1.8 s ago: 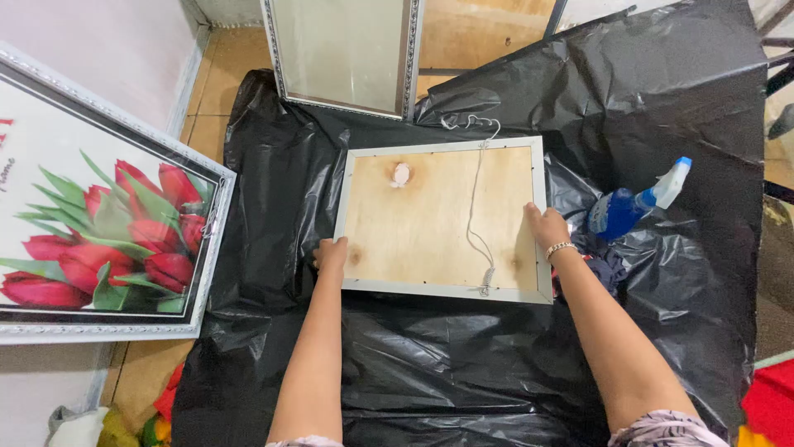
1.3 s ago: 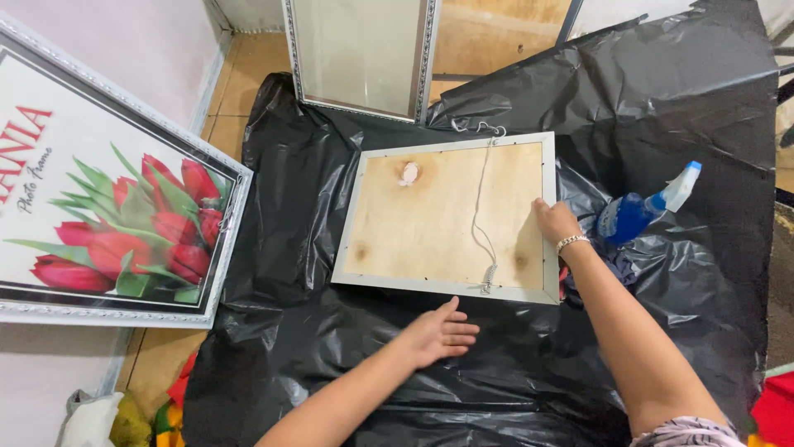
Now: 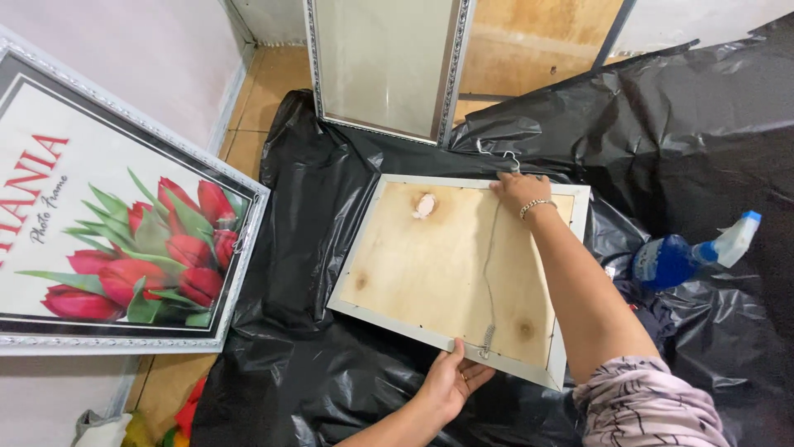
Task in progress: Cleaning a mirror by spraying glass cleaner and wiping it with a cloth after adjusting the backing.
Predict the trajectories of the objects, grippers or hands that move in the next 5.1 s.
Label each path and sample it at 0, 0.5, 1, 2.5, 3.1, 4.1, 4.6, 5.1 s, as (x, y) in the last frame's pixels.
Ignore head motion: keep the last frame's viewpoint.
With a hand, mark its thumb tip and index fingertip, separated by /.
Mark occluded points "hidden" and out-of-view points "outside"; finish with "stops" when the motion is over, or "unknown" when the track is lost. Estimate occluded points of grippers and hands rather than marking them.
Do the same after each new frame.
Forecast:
white frame with plywood backing: (457, 271) (482, 276) (476, 252) (508, 262) (498, 255) (484, 256) (490, 280) (490, 280)
left hand: (457, 340)/(473, 346) (463, 355)/(474, 354) (365, 283)/(367, 276) (386, 235)/(376, 219) (398, 287)/(383, 277) (394, 291)/(381, 283) (412, 251)/(398, 234) (405, 228)/(393, 203)
right hand: (493, 183)/(502, 179) (537, 184)/(540, 189) (576, 247)/(577, 256) (485, 327)/(474, 328) (457, 308)/(449, 307) (485, 331)/(487, 314) (460, 212)/(459, 205) (444, 149)/(468, 134)

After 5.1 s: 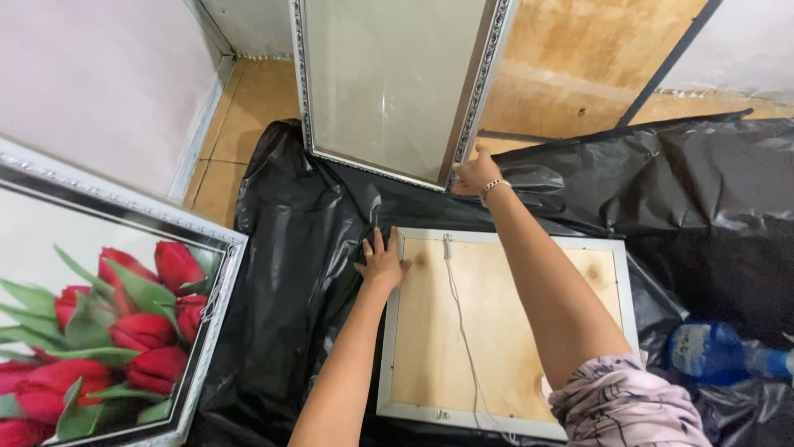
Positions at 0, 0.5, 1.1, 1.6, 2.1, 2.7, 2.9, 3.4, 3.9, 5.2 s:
silver-framed mirror: (393, 75) (377, 69) (378, 50) (370, 45) (370, 45) (376, 33) (372, 34) (370, 22) (366, 15) outside
black plastic sheet: (552, 205) (431, 198) (442, 182) (446, 184) (511, 194) (451, 197) (449, 197) (452, 196) (452, 200) (499, 194)
left hand: (408, 260)/(393, 230) (414, 205)/(400, 178) (417, 150)/(407, 130) (416, 159)/(402, 134) (438, 212)/(429, 184) (444, 220)/(423, 197) (444, 222)/(422, 197) (445, 223)/(422, 199) (442, 226)/(421, 202) (436, 228)/(424, 201)
right hand: (450, 166)/(476, 148) (454, 127)/(465, 120) (456, 98)/(470, 80) (455, 150)/(480, 124) (457, 199)/(458, 178) (442, 126)/(469, 115) (445, 120)/(457, 116) (449, 125)/(462, 108) (433, 156)/(450, 128) (459, 219)/(462, 203)

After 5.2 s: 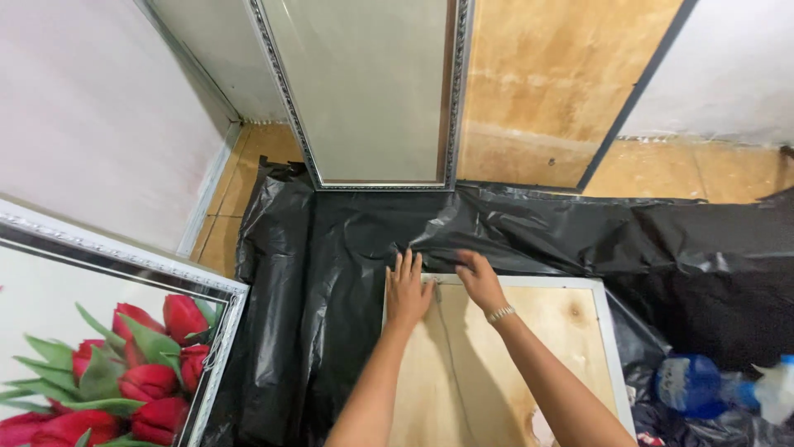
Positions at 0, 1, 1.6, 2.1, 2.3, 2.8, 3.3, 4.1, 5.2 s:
black plastic sheet: (496, 246) (496, 246) (470, 250) (456, 251) (456, 247) (459, 254) outside stops
left hand: (431, 280)/(419, 254) (422, 315)/(404, 289) (428, 327)/(404, 296) (428, 326)/(402, 295) (428, 326)/(402, 296) (424, 327)/(399, 296) (426, 339)/(400, 308) (413, 431)/(392, 391) (417, 437)/(406, 400)
right hand: (454, 271)/(457, 254) (490, 243)/(496, 238) (468, 202)/(468, 201) (446, 209)/(459, 186) (447, 205)/(458, 185) (454, 220)/(464, 192) (511, 333)/(513, 313) (579, 406)/(581, 371) (474, 442)/(483, 425)

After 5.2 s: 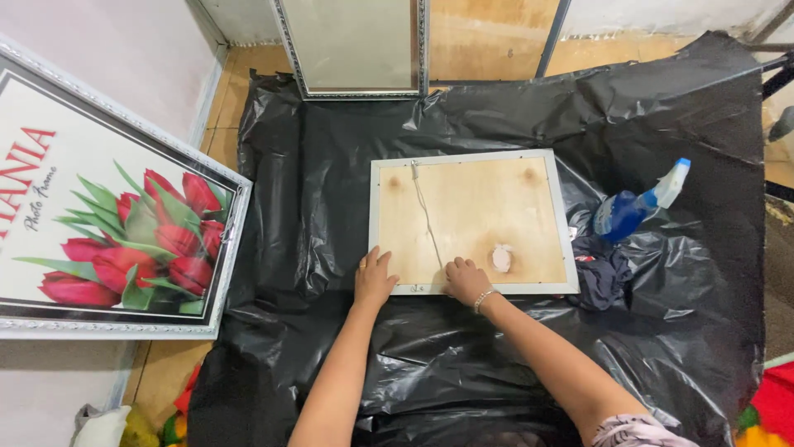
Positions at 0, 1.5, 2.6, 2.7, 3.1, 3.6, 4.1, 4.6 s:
white hanging string: (435, 246) (421, 251) (422, 249) (422, 248) (417, 249) (421, 250) stops
left hand: (397, 278)/(388, 254) (423, 274)/(414, 265) (430, 277)/(430, 271) (430, 276)/(429, 270) (422, 271)/(423, 266) (416, 283)/(419, 280) (424, 292)/(422, 285) (424, 285)/(423, 282)
right hand: (444, 285)/(451, 274) (474, 219)/(469, 214) (436, 260)/(437, 254) (440, 258)/(441, 251) (430, 265)/(423, 248) (444, 260)/(447, 258) (435, 282)/(438, 280) (431, 285)/(428, 273)

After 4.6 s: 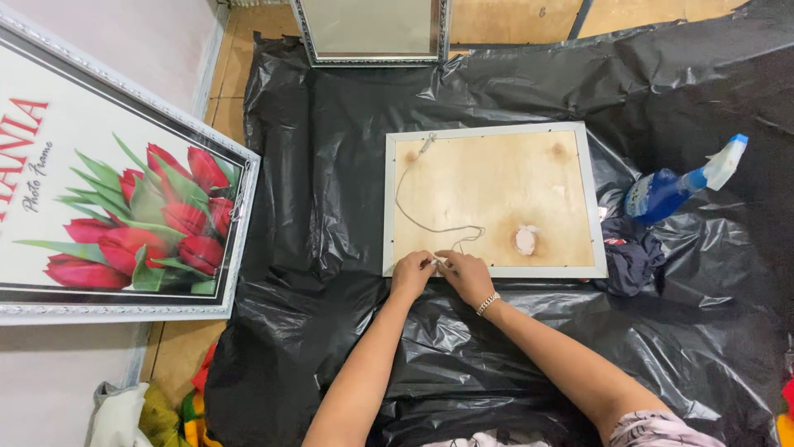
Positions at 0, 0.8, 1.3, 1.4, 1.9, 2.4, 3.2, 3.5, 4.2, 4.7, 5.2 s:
white hanging string: (434, 230) (434, 232) (435, 233) (434, 232) (435, 232) (436, 232) (438, 238) (440, 241) (439, 243) (435, 251) (433, 243)
left hand: (434, 267)/(433, 264) (425, 272)/(429, 267) (422, 275)/(430, 267) (424, 275)/(430, 268) (420, 274)/(431, 267) (424, 259)/(421, 259) (440, 270)/(440, 265) (437, 257)/(436, 262) (431, 255)/(431, 252) (370, 235)/(370, 231) (431, 232)/(425, 233)
right hand: (442, 268)/(439, 256) (442, 271)/(447, 271) (440, 274)/(439, 265) (440, 268)/(440, 268) (435, 269)/(440, 265) (451, 255)/(449, 252) (453, 194)/(447, 189) (504, 167)/(501, 158) (442, 251)/(443, 248) (437, 266)/(443, 259) (453, 246)/(456, 242)

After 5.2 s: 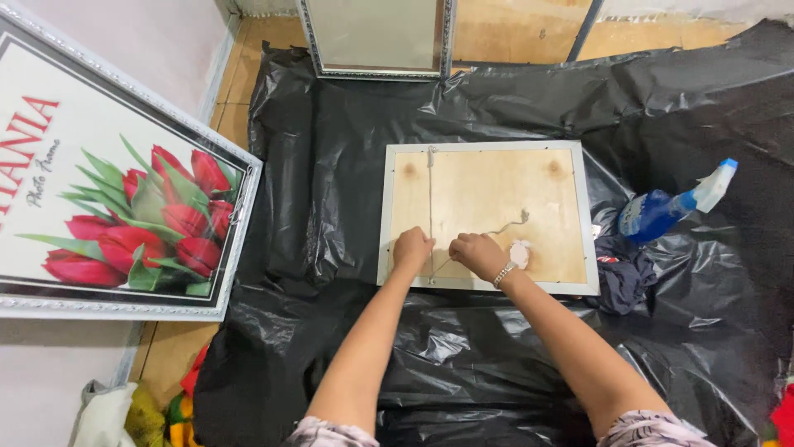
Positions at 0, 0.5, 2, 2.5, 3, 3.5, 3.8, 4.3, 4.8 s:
right hand: (453, 258)/(457, 254) (441, 240)/(447, 234) (439, 247)/(440, 239) (439, 256)/(440, 252) (433, 259)/(434, 258) (421, 265)/(430, 265) (433, 260)/(437, 262) (433, 263)/(439, 265) (461, 251)/(463, 262)

